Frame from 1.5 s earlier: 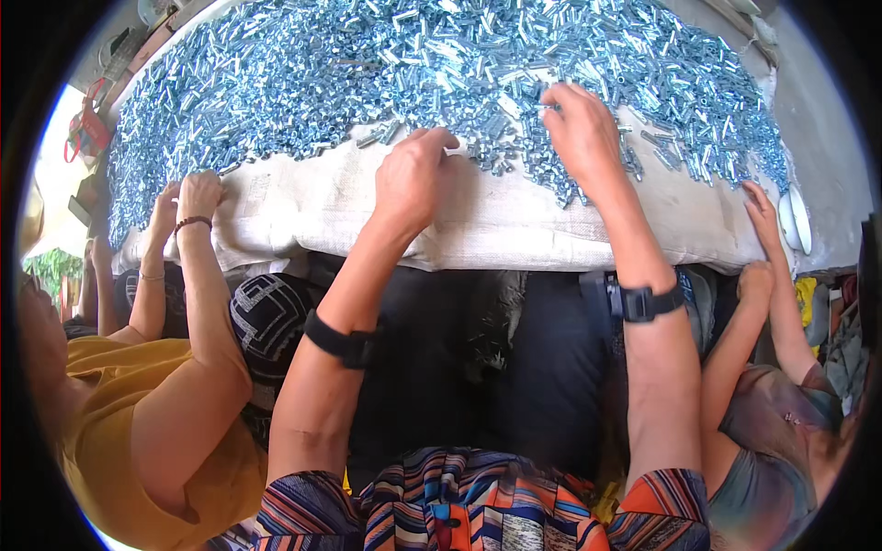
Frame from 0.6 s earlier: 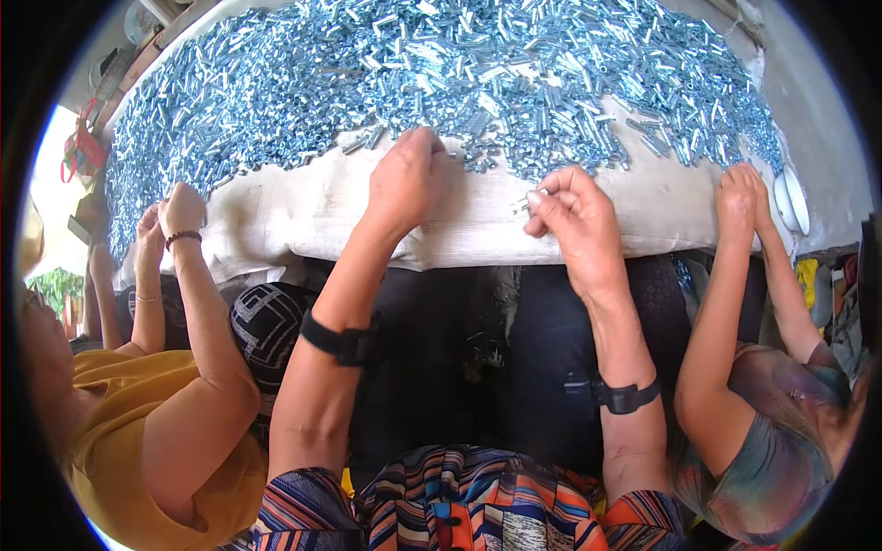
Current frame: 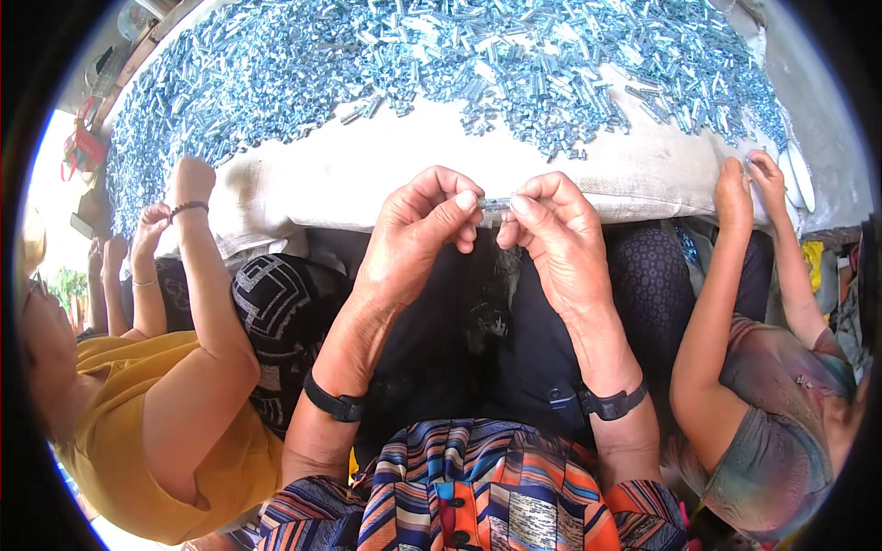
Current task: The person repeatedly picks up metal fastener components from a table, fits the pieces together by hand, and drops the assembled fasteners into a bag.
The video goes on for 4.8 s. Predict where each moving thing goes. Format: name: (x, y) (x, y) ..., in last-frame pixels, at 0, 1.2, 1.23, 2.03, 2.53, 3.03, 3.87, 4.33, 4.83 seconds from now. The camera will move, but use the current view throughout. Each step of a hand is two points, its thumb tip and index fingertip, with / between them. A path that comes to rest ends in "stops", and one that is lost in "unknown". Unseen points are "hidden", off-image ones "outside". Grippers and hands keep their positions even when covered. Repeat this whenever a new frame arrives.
metal anchor sleeve: (500, 204) (476, 287) (476, 287) hidden hidden hidden hidden hidden hidden
small metal cone nut: (482, 202) (464, 291) (464, 291) hidden hidden hidden hidden hidden hidden
metal anchor sleeve: hidden hidden hidden (474, 89) (476, 176) (503, 204) (489, 246) hidden hidden
small metal cone nut: hidden hidden hidden hidden (462, 176) (471, 206) (478, 250) hidden hidden
left hand: (468, 194)/(476, 197) (445, 166)/(445, 159) (440, 154)/(442, 141) (452, 130)/(446, 122) (454, 179)/(464, 170) (459, 206)/(465, 198) (472, 261)/(465, 257) (482, 297)/(485, 291) (449, 173)/(439, 169)
right hand: (522, 198)/(522, 201) (511, 215)/(513, 220) (511, 200)/(514, 205) (474, 94)/(479, 78) (492, 176)/(490, 169) (519, 195)/(521, 194) (511, 227)/(499, 244) (499, 260)/(490, 278) (505, 205)/(503, 214)

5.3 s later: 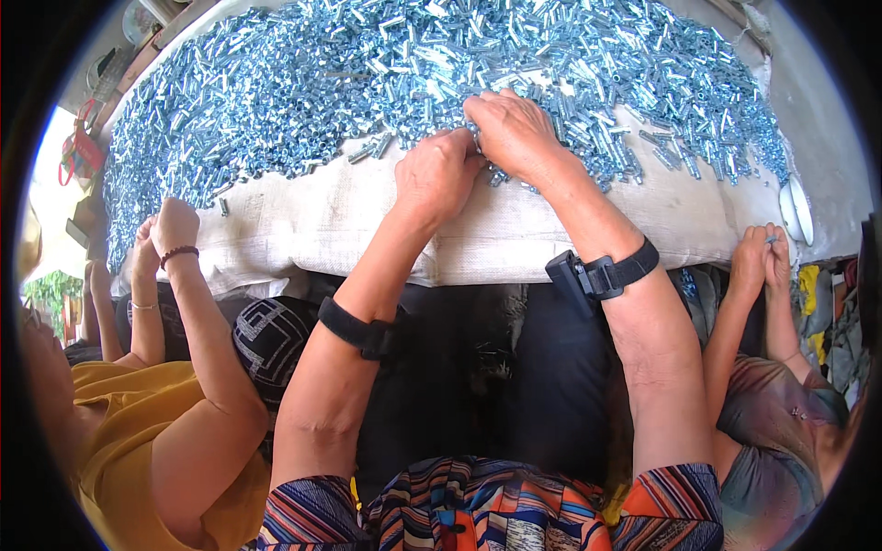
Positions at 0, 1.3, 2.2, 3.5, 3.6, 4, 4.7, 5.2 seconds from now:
metal anchor sleeve: (471, 127) (507, 294) hidden hidden hidden hidden hidden hidden
metal anchor sleeve: hidden hidden hidden (523, 250) (522, 254) (514, 269) (502, 318) hidden
small metal cone nut: hidden hidden hidden (485, 243) (491, 250) (497, 269) (492, 323) hidden
left hand: (479, 163)/(467, 159) (471, 284)/(477, 284) (451, 173)/(462, 158) (472, 241)/(484, 237) (479, 249)/(488, 244) (485, 268)/(491, 261) (486, 325)/(482, 319) (462, 177)/(472, 166)
right hand: (487, 124)/(481, 121) (522, 306)/(524, 299) (531, 256)/(530, 255) (531, 240)/(528, 240) (542, 244)/(538, 245) (543, 262)/(536, 266) (527, 307)/(521, 318) (529, 226)/(530, 227)

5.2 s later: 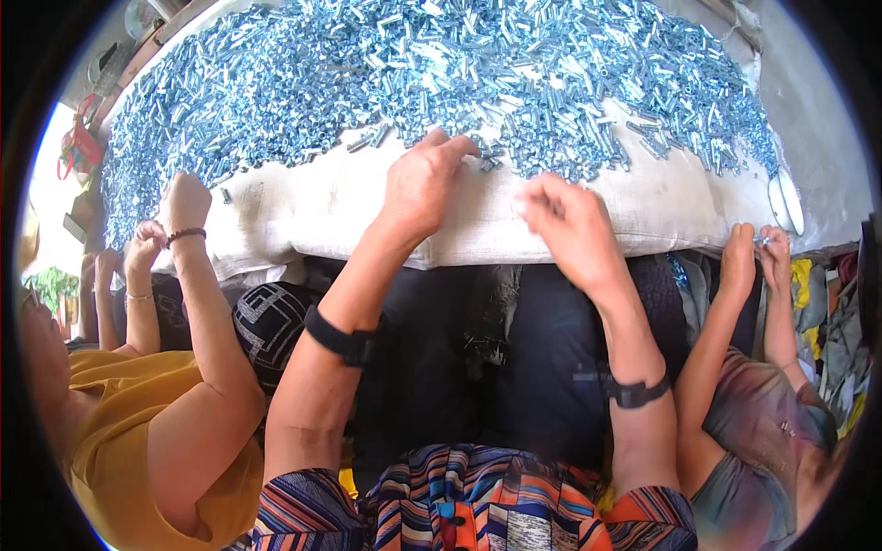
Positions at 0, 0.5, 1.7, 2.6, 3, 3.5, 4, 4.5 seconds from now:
metal anchor sleeve: hidden hidden (504, 252) (511, 253) (508, 274) (507, 288) (504, 291) (499, 316)
small metal cone nut: hidden hidden (490, 243) (496, 256) (496, 278) (492, 294) (493, 296) (491, 320)
left hand: (457, 163)/(467, 154) (477, 147)/(477, 140) (481, 228)/(485, 237) (492, 256)/(490, 250) (491, 279)/(489, 274) (482, 293)/(487, 287) (487, 299)/(486, 300) (484, 321)/(486, 327)
right hand: (521, 208)/(523, 209) (505, 103)/(511, 102) (512, 266)/(514, 258) (537, 247)/(532, 255) (530, 265)/(527, 280) (535, 271)/(530, 287) (530, 279)/(529, 293) (522, 302)/(516, 315)

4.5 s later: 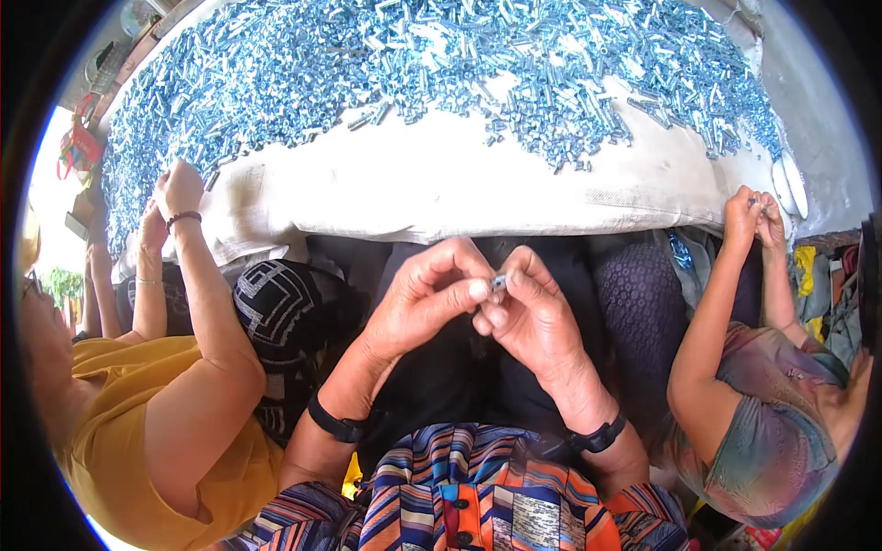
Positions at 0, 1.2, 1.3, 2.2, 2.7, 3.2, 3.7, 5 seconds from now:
metal anchor sleeve: (500, 282) (520, 278) (516, 278) (518, 300) (515, 311) (514, 305) (512, 311) (494, 322)
small metal cone nut: (492, 285) (502, 278) (496, 278) (493, 296) (491, 305) (490, 296) (494, 302) hidden
left hand: (485, 285)/(487, 293) (487, 282)/(492, 277) (486, 284)/(489, 282) (489, 302)/(494, 291) (485, 311)/(491, 302) (482, 301)/(487, 295) (485, 304)/(493, 300) (450, 190)/(448, 177)
right hand: (523, 268)/(517, 282) (516, 281)/(523, 280) (521, 279)/(523, 282) (523, 303)/(524, 291) (512, 319)/(519, 309) (517, 312)/(524, 301) (515, 315)/(517, 307) (511, 312)/(516, 299)

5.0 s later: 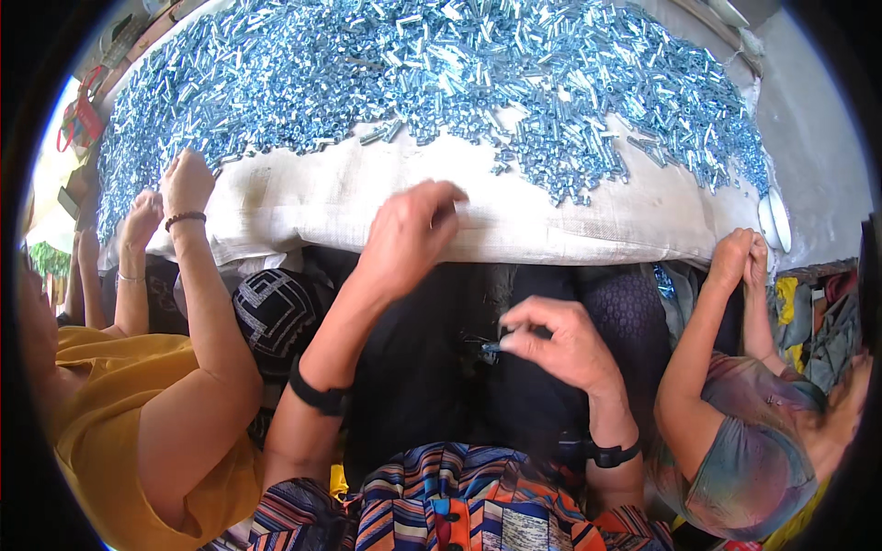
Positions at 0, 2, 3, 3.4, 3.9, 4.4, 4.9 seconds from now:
metal anchor sleeve: hidden (504, 260) (505, 298) hidden hidden hidden hidden
small metal cone nut: hidden (490, 259) (494, 301) hidden hidden hidden hidden
left hand: (457, 219)/(456, 207) (476, 253)/(481, 254) (470, 274)/(471, 272) (445, 236)/(444, 240) (490, 140)/(492, 132) (478, 152)/(473, 144) (443, 184)/(449, 181)
right hand: (507, 339)/(512, 327) (525, 263)/(524, 258) (524, 290)/(519, 291) (553, 252)/(550, 253) (534, 108)/(532, 104) (521, 96)/(514, 95) (520, 158)/(514, 146)

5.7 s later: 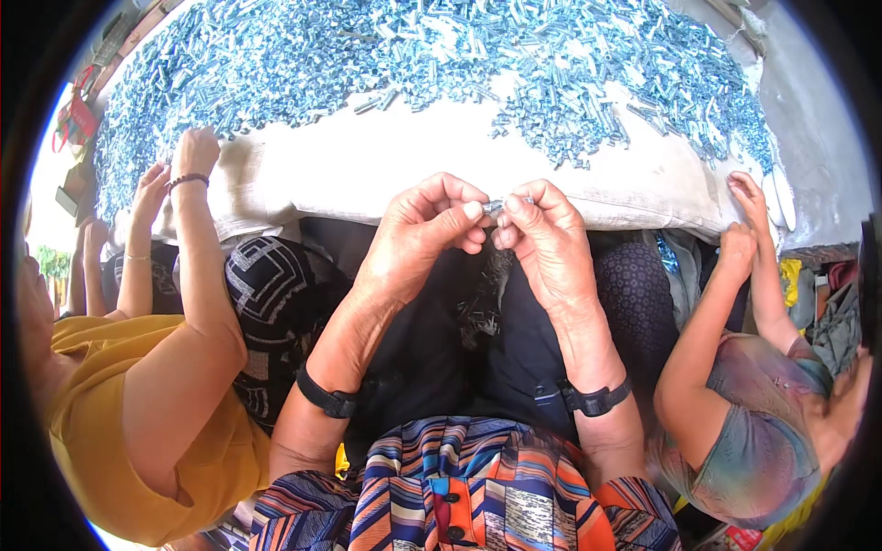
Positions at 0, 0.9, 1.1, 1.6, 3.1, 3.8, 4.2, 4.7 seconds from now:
metal anchor sleeve: (507, 202) (505, 270) (506, 268) (508, 243) hidden hidden hidden hidden
small metal cone nut: (487, 208) (497, 274) (497, 270) (501, 246) hidden hidden hidden hidden
metal anchor sleeve: hidden hidden hidden hidden hidden (492, 103) (507, 188) (506, 198)
small metal cone nut: hidden hidden hidden hidden hidden (465, 145) (475, 182) (488, 201)
left hand: (476, 204)/(482, 203) (503, 289)/(494, 277) (498, 278)/(493, 271) (495, 247)/(499, 246) (486, 156)/(472, 146) (462, 150)/(462, 142) (462, 181)/(480, 175) (476, 196)/(481, 195)
right hand: (518, 198)/(515, 206) (520, 256)/(512, 270) (525, 248)/(515, 267) (526, 232)/(515, 245) (525, 216)/(527, 221) (502, 117)/(502, 114) (515, 178)/(503, 168) (532, 189)/(532, 192)

